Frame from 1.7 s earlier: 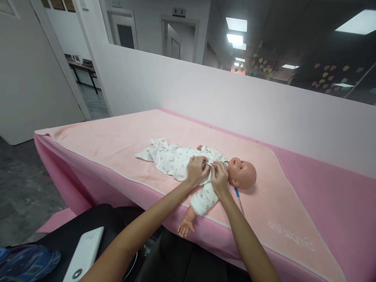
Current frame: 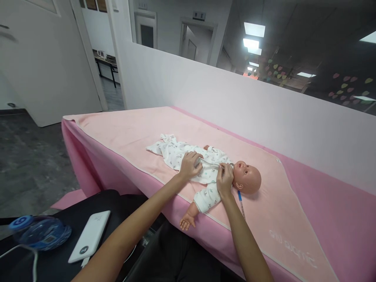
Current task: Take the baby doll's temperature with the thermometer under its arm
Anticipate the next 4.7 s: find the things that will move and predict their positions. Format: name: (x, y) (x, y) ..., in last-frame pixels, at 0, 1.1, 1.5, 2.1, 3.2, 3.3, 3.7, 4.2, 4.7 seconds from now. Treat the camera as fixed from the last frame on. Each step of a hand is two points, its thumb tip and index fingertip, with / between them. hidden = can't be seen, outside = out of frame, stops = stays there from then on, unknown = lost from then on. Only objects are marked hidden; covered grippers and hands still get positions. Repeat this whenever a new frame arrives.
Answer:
left hand: (200, 163)/(202, 160) (197, 160)/(200, 159) (202, 154)/(206, 151) (215, 148)/(216, 149) (224, 145)/(227, 147) (224, 146)/(227, 148) (209, 149)/(213, 150) (202, 159)/(201, 157) (220, 149)/(216, 151)
right hand: (222, 167)/(217, 167) (222, 168)/(217, 166) (245, 204)/(242, 201) (249, 224)/(248, 225) unknown

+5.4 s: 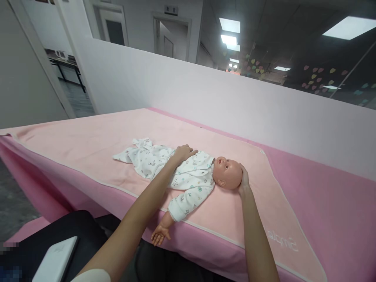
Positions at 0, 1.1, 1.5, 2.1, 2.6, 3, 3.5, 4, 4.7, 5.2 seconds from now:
right hand: (239, 162)/(225, 162) (241, 166)/(228, 164) (246, 166)/(244, 163) (230, 174)/(237, 160) (242, 166)/(238, 162) (241, 165)/(236, 163) (245, 166)/(240, 166) (239, 164)/(231, 164) (247, 166)/(243, 164) (235, 167)/(236, 160)

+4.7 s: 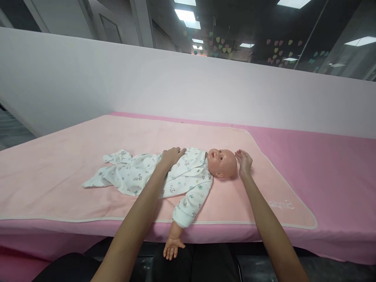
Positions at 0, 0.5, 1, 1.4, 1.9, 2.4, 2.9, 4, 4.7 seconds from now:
right hand: (239, 151)/(234, 150) (228, 155)/(227, 148) (234, 150)/(221, 152) (240, 150)/(236, 146) (230, 151)/(226, 150) (233, 151)/(227, 151) (237, 152)/(222, 154) (234, 151)/(221, 154) (228, 154)/(227, 149)

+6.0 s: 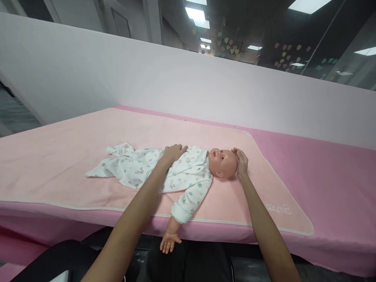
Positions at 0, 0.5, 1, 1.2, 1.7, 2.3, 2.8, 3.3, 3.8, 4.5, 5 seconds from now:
left hand: (187, 147)/(183, 152) (186, 147)/(183, 152) (187, 147)/(183, 152) (187, 147)/(183, 152) (186, 147)/(183, 152) (187, 141)/(188, 137) (203, 163)/(204, 158) (195, 147)/(195, 152) (194, 145)/(194, 150) (200, 152)/(198, 152) (201, 153)/(198, 152)
right hand: (236, 152)/(232, 150) (230, 155)/(228, 150) (236, 158)/(226, 152) (236, 163)/(230, 152) (225, 157)/(225, 149) (236, 152)/(223, 153) (238, 154)/(234, 153) (199, 153)/(199, 158) (204, 144)/(206, 150) (241, 113)/(233, 113) (233, 118)/(229, 117)

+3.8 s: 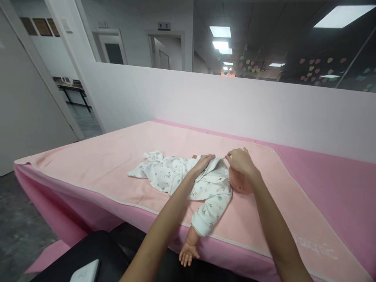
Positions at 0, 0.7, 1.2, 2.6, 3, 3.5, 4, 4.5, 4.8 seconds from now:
thermometer with blue end: hidden (241, 131) (238, 133) (249, 206) (252, 211) stops
left hand: (216, 156)/(215, 161) (221, 164)/(219, 163) (222, 164)/(219, 163) (224, 169)/(225, 168) (222, 168)/(225, 167) (221, 167)/(224, 167) (220, 169)/(223, 170) (221, 173)/(224, 172) (221, 176)/(225, 171)
right hand: (226, 156)/(228, 162) (266, 127)/(257, 127) (258, 132)/(253, 131) (268, 206)/(264, 204) (263, 210)/(262, 204) (219, 173)/(213, 171) (224, 174)/(221, 169) stops

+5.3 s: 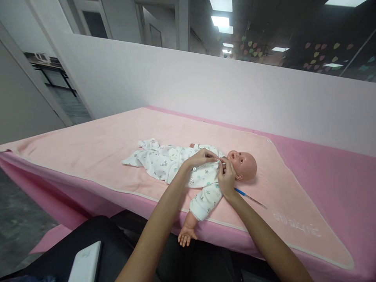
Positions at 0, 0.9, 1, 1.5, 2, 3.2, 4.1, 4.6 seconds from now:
left hand: (219, 162)/(220, 161) (219, 166)/(222, 161) (219, 165)/(221, 161) (217, 163)/(220, 162) (219, 163)/(219, 162) (219, 160)/(221, 159) (213, 160)/(214, 156) (205, 170)/(207, 164)
right hand: (222, 163)/(218, 160) (222, 163)/(217, 161) (222, 163)/(217, 161) (221, 163)/(218, 161) (223, 163)/(219, 161) (219, 163)/(217, 162) (220, 162)/(214, 159) (210, 169)/(206, 166)

